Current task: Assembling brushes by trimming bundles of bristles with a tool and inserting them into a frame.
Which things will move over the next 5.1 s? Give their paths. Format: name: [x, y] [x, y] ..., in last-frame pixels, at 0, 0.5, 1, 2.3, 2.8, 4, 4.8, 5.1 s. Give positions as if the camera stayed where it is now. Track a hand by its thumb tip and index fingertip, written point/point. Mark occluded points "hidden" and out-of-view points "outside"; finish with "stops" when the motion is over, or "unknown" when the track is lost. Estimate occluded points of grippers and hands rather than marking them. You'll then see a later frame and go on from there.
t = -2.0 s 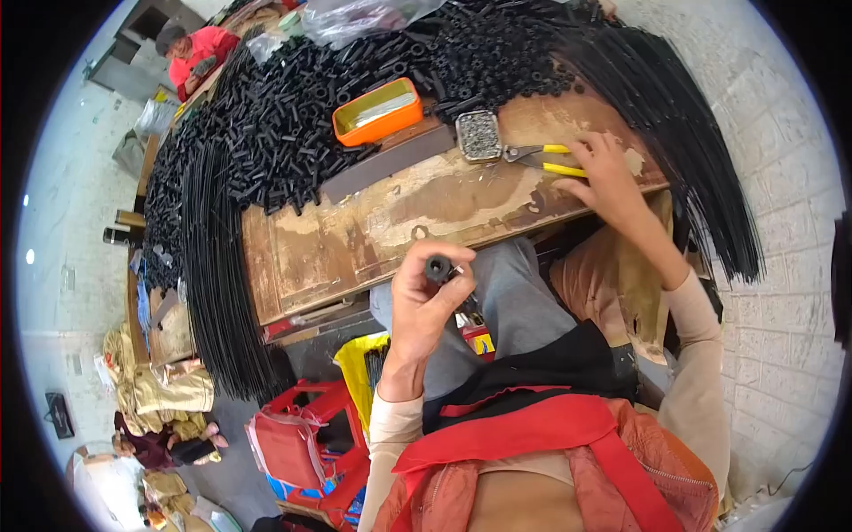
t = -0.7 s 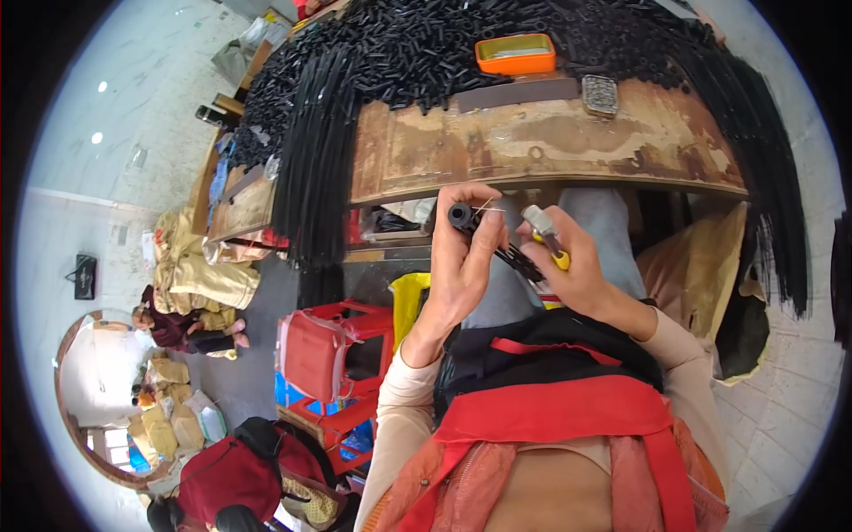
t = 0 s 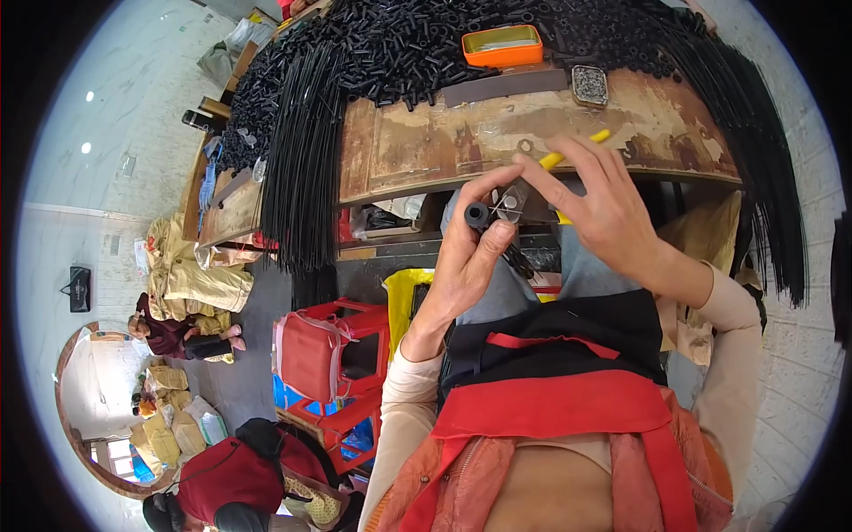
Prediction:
yellow-handled cutting pliers: [539, 180] [547, 218] [570, 229] [567, 217] [577, 227] [597, 58] [592, 66] [602, 143]
black rib bundle with plastic hub: [487, 225] [492, 233] [508, 237] [507, 221] [517, 220] [524, 212] [513, 226] [525, 204]
left hand: [513, 224]/[504, 172] [517, 233]/[518, 185] [536, 252]/[541, 208] [531, 230]/[545, 202] [537, 220]/[536, 213] [538, 204]/[546, 190] [506, 213]/[532, 185] [506, 185]/[539, 160]
right hand: [568, 196]/[527, 158] [579, 215]/[548, 181] [600, 266]/[599, 221] [592, 244]/[593, 188] [593, 254]/[599, 257] [598, 80]/[601, 79] [578, 91]/[577, 91] [563, 194]/[560, 184]

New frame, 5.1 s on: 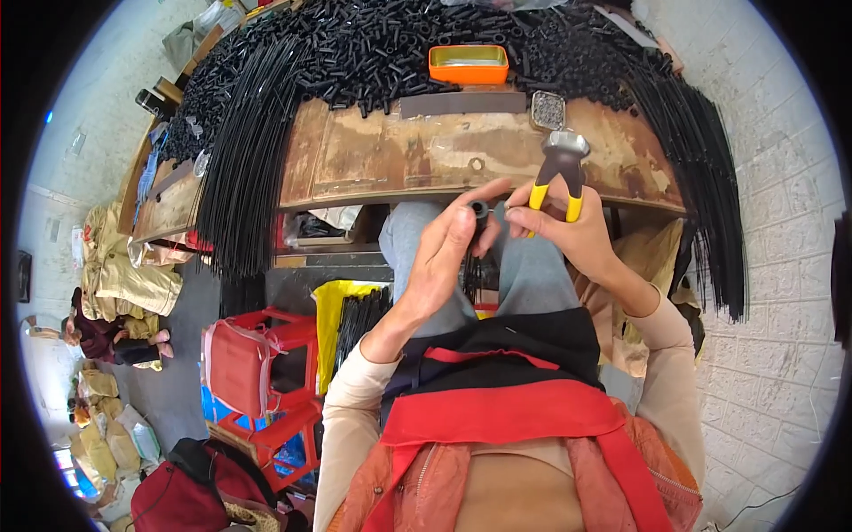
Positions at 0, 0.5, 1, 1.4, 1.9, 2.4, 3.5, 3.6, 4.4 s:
yellow-handled cutting pliers: [560, 170] [609, 167] [604, 229] [606, 236] [592, 239] [558, 161] [549, 252] [556, 251] [635, 177]
black rib bundle with plastic hub: [477, 223] [476, 232] [506, 243] [507, 244] [505, 244] [487, 230] [480, 227] [480, 225] [218, 234]
left hand: [462, 204]/[493, 181] [463, 209]/[498, 191] [500, 222]/[533, 208] [503, 224]/[536, 208] [498, 230]/[528, 208] [475, 205]/[502, 176] [470, 200]/[512, 223] [468, 198]/[511, 219] [142, 75]/[191, 53]
right hand: [516, 217]/[513, 206] [536, 200]/[543, 195] [533, 249]/[553, 225] [537, 246]/[547, 226] [538, 251]/[540, 229] [515, 221]/[526, 192] [550, 276]/[537, 285] [553, 272]/[538, 271] [625, 166]/[631, 163]

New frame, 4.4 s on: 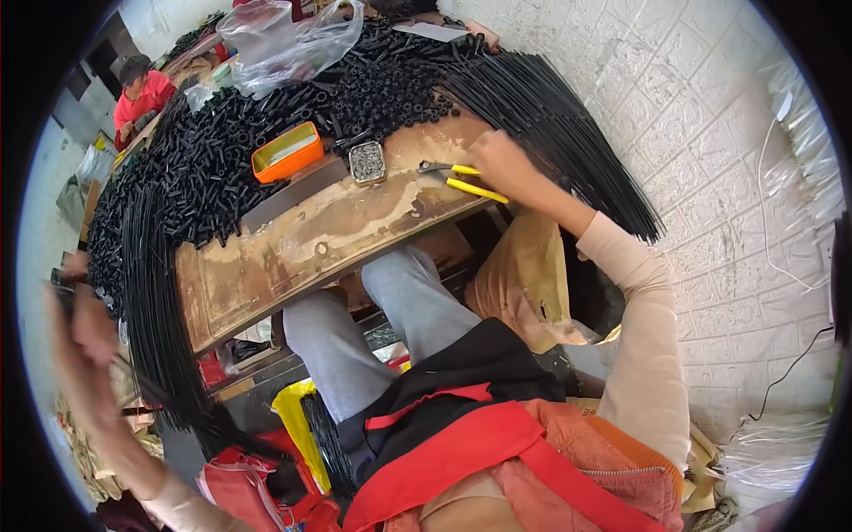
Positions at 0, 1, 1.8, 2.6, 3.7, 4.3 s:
bundle of thin black ribs: hidden hidden [248, 184] [239, 194] [281, 196] [292, 220]
left hand: [54, 291]/[77, 259] [303, 383]/[299, 374] [272, 264]/[311, 252] [140, 255]/[169, 228] [296, 221]/[310, 186] [303, 220]/[310, 199]
right hand: [471, 163]/[477, 157] [565, 25]/[566, 31] [238, 173]/[232, 171] [228, 208]/[241, 209] [533, 119]/[534, 121] [310, 186]/[314, 188]

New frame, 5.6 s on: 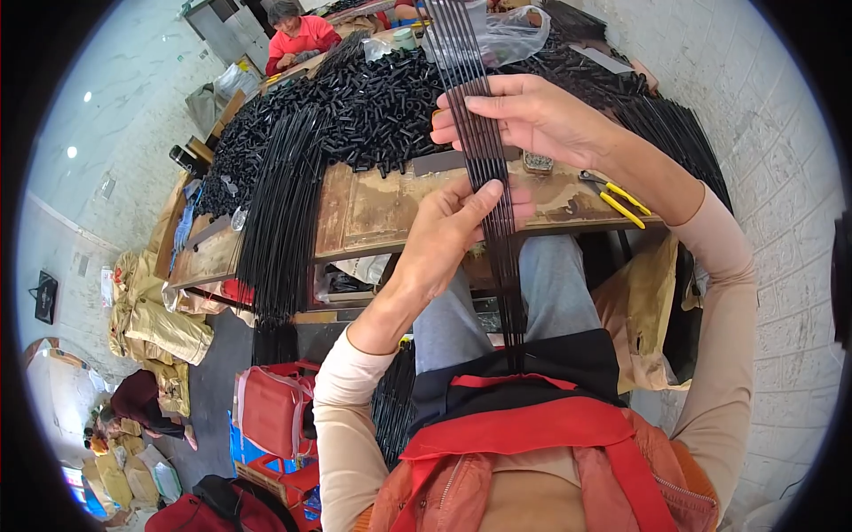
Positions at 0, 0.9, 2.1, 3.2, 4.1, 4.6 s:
bundle of thin black ribs: [489, 186] [474, 198] [474, 171] [470, 185] [470, 190] [465, 186]
left hand: [492, 184]/[511, 181] [440, 145]/[460, 141] [489, 225]/[499, 196] [473, 174]/[477, 159] [468, 182]/[472, 164] [464, 184]/[468, 163]
right hand: [470, 100]/[442, 107] [473, 266]/[464, 260] [473, 119]/[473, 118] [530, 182]/[481, 155] [518, 178]/[489, 152] [529, 169]/[500, 147]

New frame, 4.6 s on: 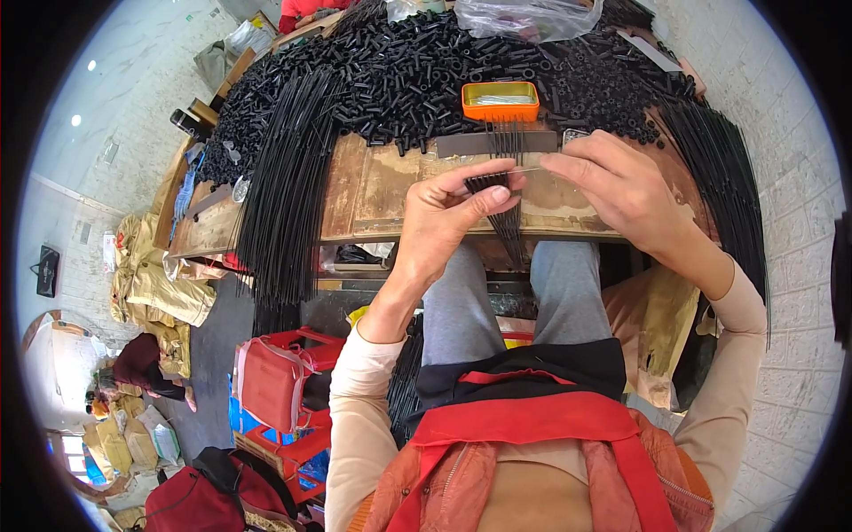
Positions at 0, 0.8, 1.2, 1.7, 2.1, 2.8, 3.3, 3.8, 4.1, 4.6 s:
bundle of thin black ribs: [502, 193] [504, 194] [507, 191] [511, 212] [510, 216] [510, 219] [511, 214] [513, 210] [510, 233] [507, 249]
thin silver wire: [524, 170] [512, 177] [479, 224] [512, 328] [511, 317] [503, 317] [511, 310] [519, 302] [493, 357] [464, 400]
thin silver wire: hidden hidden hidden hidden hidden hidden hidden hidden [500, 98] [513, 134]
left hand: [503, 191]/[509, 164] [505, 199]/[516, 167] [510, 253]/[529, 201] [489, 237]/[537, 202] [490, 231]/[537, 200] [493, 230]/[538, 200] unknown
right hand: [581, 185]/[554, 157] [566, 184]/[534, 162] [556, 119]/[550, 112] [515, 101]/[512, 101] [533, 124]/[525, 117] [532, 135]/[520, 123] [539, 129]/[533, 121] [510, 102]/[509, 100] [516, 96]/[513, 93] [545, 137]/[528, 128]

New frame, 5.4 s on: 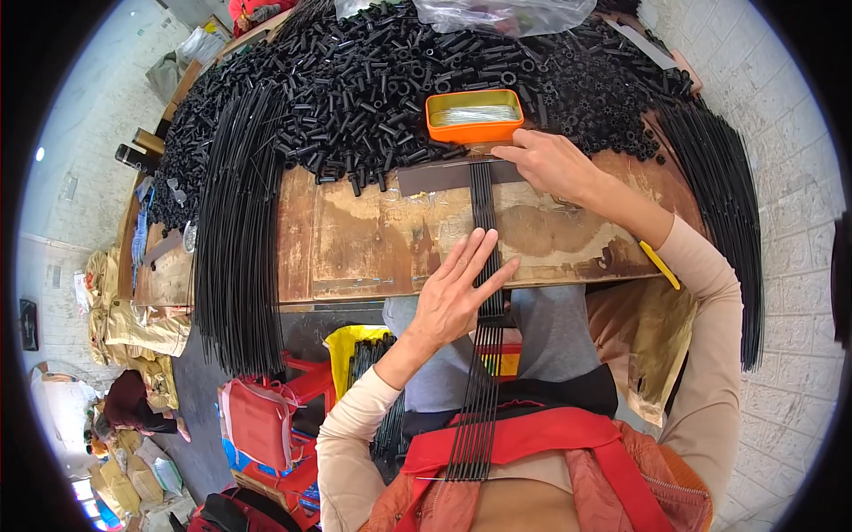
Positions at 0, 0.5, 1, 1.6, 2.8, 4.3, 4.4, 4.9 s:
bundle of thin black ribs: [489, 306] [487, 308] [487, 309] [494, 256] [549, 315] [514, 289] [516, 289] [517, 300]
short black plastic tube: hidden hidden hidden hidden hidden [295, 149] [295, 149] [340, 189]
left hand: [477, 292]/[514, 256] [483, 296]/[512, 257] [468, 295]/[517, 258] [499, 214]/[498, 205] [551, 318]/[546, 280] [302, 138]/[301, 145] [302, 141]/[299, 145] [346, 196]/[334, 188]
right hand: [523, 163]/[501, 152] [505, 154]/[496, 148] [510, 153]/[500, 142] [493, 329]/[481, 329] [596, 222]/[565, 258] [501, 297]/[501, 292] [502, 296]/[502, 291] [500, 305]/[499, 300]

